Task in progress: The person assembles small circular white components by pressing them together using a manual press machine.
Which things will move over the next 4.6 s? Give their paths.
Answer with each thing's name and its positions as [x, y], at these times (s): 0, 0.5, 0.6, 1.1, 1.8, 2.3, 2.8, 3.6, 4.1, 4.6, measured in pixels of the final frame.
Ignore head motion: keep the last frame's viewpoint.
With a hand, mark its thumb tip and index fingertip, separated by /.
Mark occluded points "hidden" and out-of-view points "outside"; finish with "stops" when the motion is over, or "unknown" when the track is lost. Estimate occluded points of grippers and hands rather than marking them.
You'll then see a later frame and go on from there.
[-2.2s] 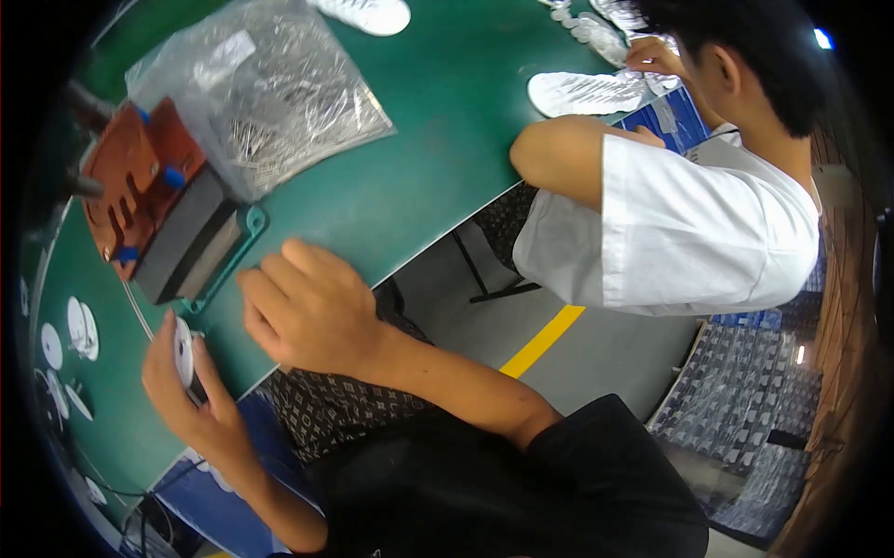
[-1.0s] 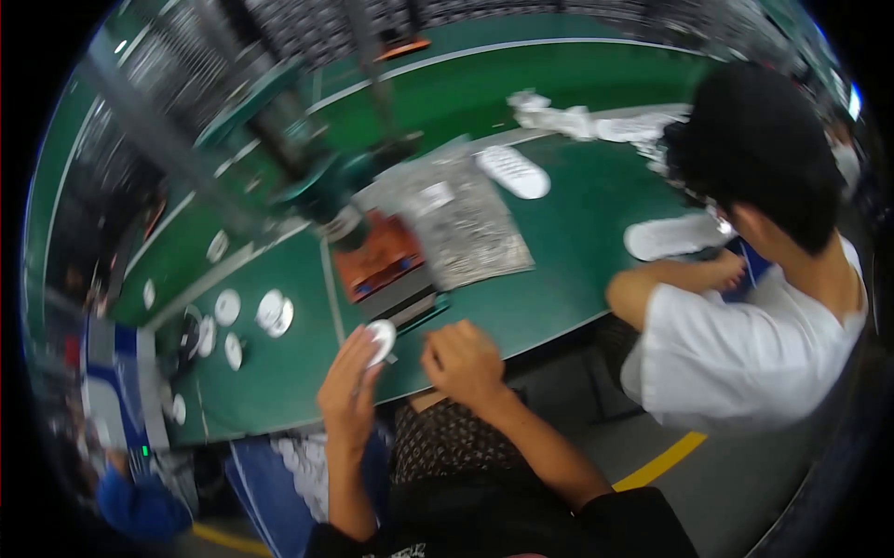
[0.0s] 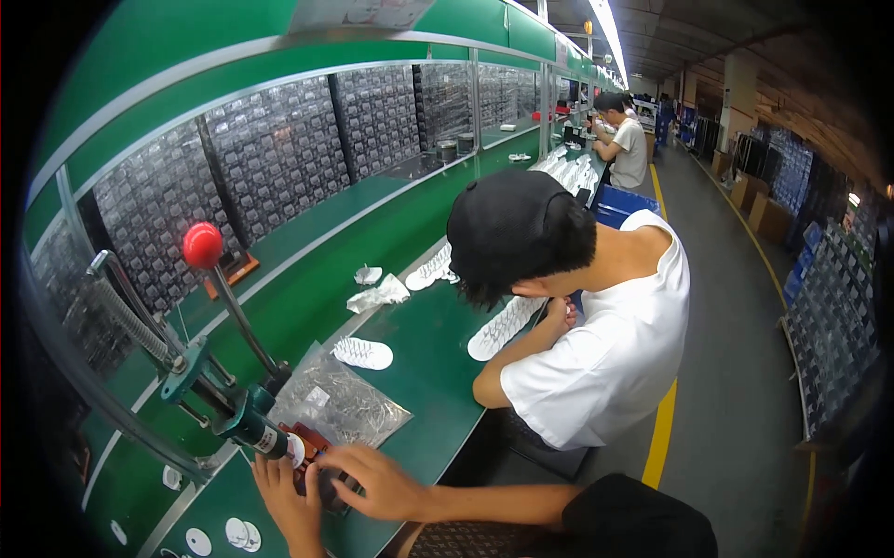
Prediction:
white plastic disc: [293, 449] [296, 450] [296, 449] [302, 459] [397, 343] [397, 355] [383, 360] stops
white plastic disc: [236, 531] [236, 531] [236, 531] [236, 531] [236, 531] [252, 535] [256, 529] [322, 532] [326, 534] [343, 535]
press lever with red knob: [233, 307] [278, 327] [328, 390] [252, 318] stops
left hand: [307, 470]/[285, 455] [319, 466]/[286, 440] [316, 471]/[283, 442] [313, 478]/[286, 460] [280, 539]/[249, 529] [274, 544]/[249, 535] [264, 547]/[247, 537] [317, 541]/[305, 536] [340, 554]/[316, 533] [372, 547]/[347, 532]
right hand: [333, 482]/[322, 459] [256, 302]/[255, 299] [369, 390]/[363, 397] [278, 379]/[262, 311] [392, 360]/[401, 341] [392, 370]/[402, 352] [375, 441]/[370, 432] [365, 434]/[365, 431] [380, 406]/[378, 402] [358, 515]/[355, 506]

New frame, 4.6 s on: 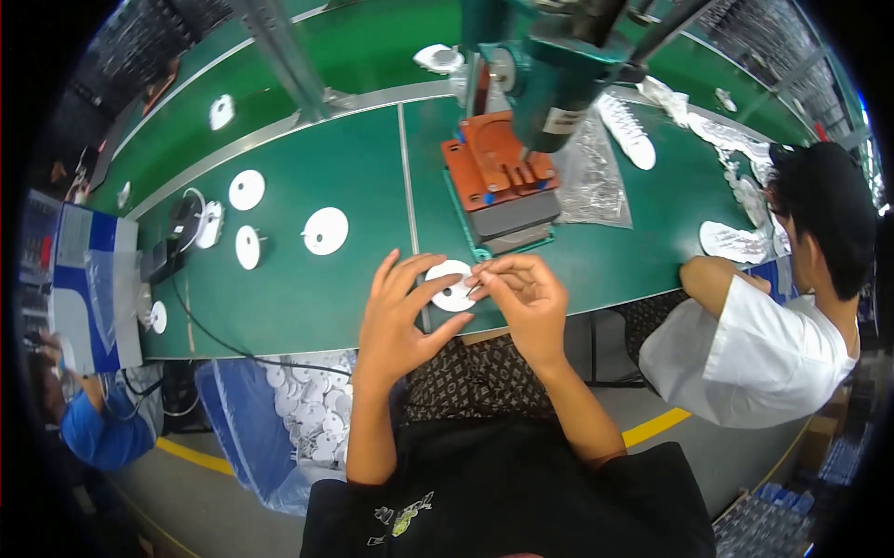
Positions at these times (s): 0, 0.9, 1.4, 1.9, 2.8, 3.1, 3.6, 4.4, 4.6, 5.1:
white plastic disc: [451, 285] [447, 291] [504, 197] [496, 186] [486, 170] [494, 280] [656, 153] [634, 163] stops
white plastic disc: [326, 230] [326, 230] [326, 230] [326, 230] [326, 230] [326, 230] [326, 230] [343, 234] [342, 242] [362, 263]
left hand: [463, 316]/[454, 281] [434, 330]/[440, 292] [493, 235]/[500, 207] [488, 180]/[459, 142] [487, 197]/[468, 153] [508, 291]/[494, 255] [344, 255]/[319, 233] [337, 254]/[320, 232] [339, 258]/[319, 240] [328, 259]/[335, 256]
right hand: [491, 275]/[496, 263] [442, 328]/[441, 312] [526, 284]/[523, 278] [690, 55]/[742, 17] [689, 132]/[725, 23] [502, 290]/[516, 271] [637, 164]/[661, 153] [628, 164]/[648, 152] [621, 183]/[632, 173] [550, 202]/[555, 197]

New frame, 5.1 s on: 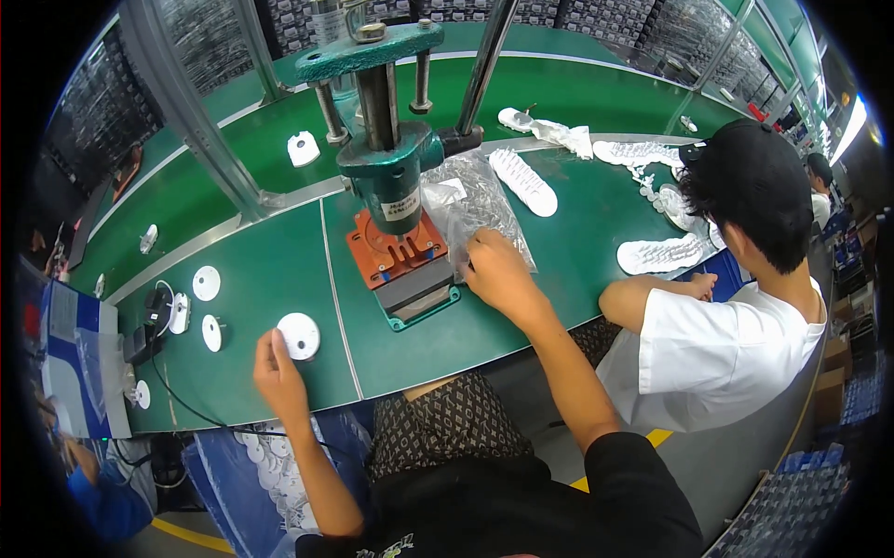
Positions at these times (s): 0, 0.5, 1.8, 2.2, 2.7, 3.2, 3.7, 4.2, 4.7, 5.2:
white plastic disc: [296, 336] [362, 337] [374, 336] [369, 334] [377, 307] [394, 243] [381, 238] [391, 232] stops
press lever with red knob: [483, 63] [483, 63] [483, 63] [483, 63] [483, 63] [483, 63] [483, 63] [483, 63] [545, 115] [532, 184]
left hand: [278, 335]/[285, 333] [339, 338]/[345, 337] [367, 341]/[362, 339] [357, 339]/[359, 335] [348, 341]/[362, 341] [357, 341]/[371, 344] [360, 341]/[372, 345] [364, 338]/[374, 342] [357, 339]/[367, 344] [411, 253]/[373, 205]
right hand: [466, 260]/[471, 254] [500, 267]/[495, 264] [403, 353]/[418, 347] [389, 362]/[393, 349] [415, 340]/[397, 322] [428, 268]/[403, 236] [408, 275]/[386, 231] [415, 296]/[402, 240] [711, 79]/[631, 79] [691, 248]/[626, 293]

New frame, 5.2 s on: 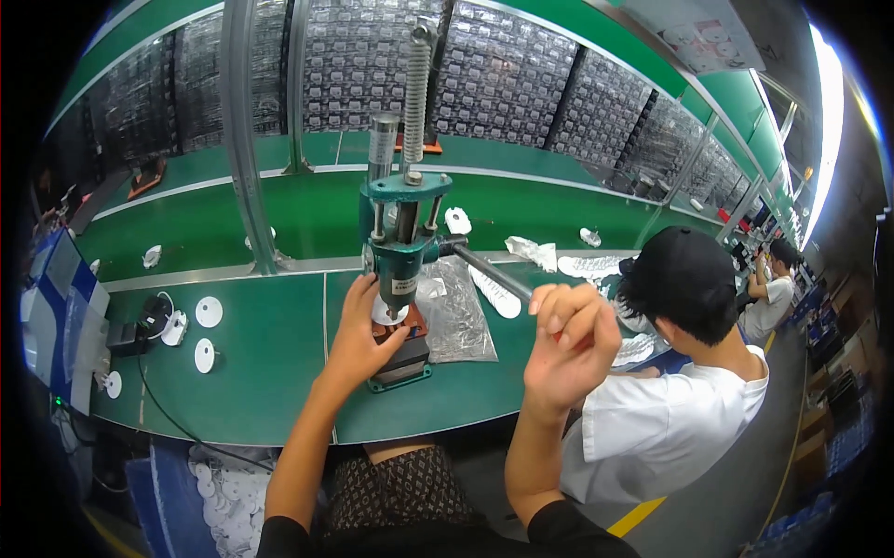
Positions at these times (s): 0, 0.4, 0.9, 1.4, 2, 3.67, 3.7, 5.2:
white plastic disc: [388, 311] [393, 310] [374, 378] [524, 275] [523, 316] [515, 311] stops
white plastic disc: [204, 356] [204, 356] [204, 356] [204, 356] [211, 358] [357, 406] [356, 407] [355, 399]
press lever with red knob: [503, 278] [504, 291] [480, 200] stops
left hand: [399, 329]/[376, 284] [400, 332]/[384, 281] [395, 396]/[379, 363] [248, 367]/[217, 349] [208, 365]/[207, 349] [361, 428]/[359, 406] [362, 428]/[358, 406] [366, 420]/[358, 399]
right hand: [610, 316]/[565, 352] [604, 347]/[566, 362] [414, 394]/[426, 369] [501, 290]/[527, 274] [510, 318]/[528, 310] [436, 349]/[436, 343] [437, 347]/[437, 341] [371, 411]/[365, 403]

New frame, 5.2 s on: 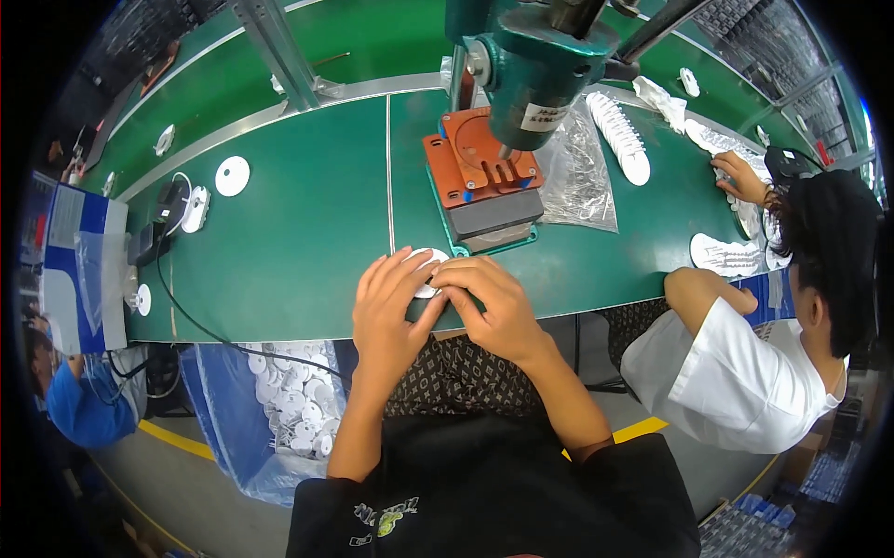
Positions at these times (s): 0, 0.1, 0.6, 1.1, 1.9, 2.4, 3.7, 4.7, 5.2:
white plastic disc: [427, 271] [429, 271] [425, 272] [443, 251] [479, 208] [499, 159] [490, 179] [637, 180] [639, 175]
right hand: [448, 288]/[441, 279] [447, 285]/[440, 276] [440, 287]/[430, 267] [441, 286]/[430, 270] [509, 281]/[508, 271] [556, 226]/[562, 207] [740, 96]/[719, 52] [620, 186]/[644, 177] [603, 193]/[618, 184]

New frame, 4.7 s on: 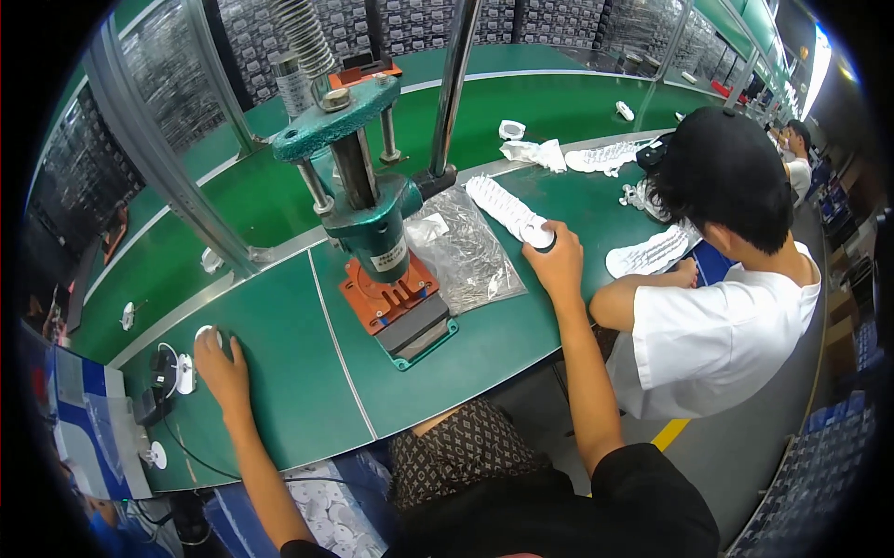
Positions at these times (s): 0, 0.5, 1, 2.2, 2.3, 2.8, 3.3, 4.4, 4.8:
white plastic disc: [207, 338] [216, 339] [351, 392] [391, 396] [390, 395] [381, 397] [377, 391] [390, 333] [390, 288]
left hand: [229, 341]/[210, 326] [211, 341]/[194, 331] [346, 378]/[349, 373] [408, 411]/[381, 377] [408, 412]/[380, 376] [399, 414]/[373, 374] [394, 409]/[375, 368] [400, 362]/[394, 342] [401, 307]/[390, 284]
right hand: [527, 246]/[545, 228] [503, 265]/[511, 252] [448, 294]/[446, 289] [409, 384]/[405, 359] [407, 384]/[404, 359] [391, 381]/[388, 365] [386, 372]/[387, 359] [447, 348]/[447, 344] [445, 349]/[447, 345]

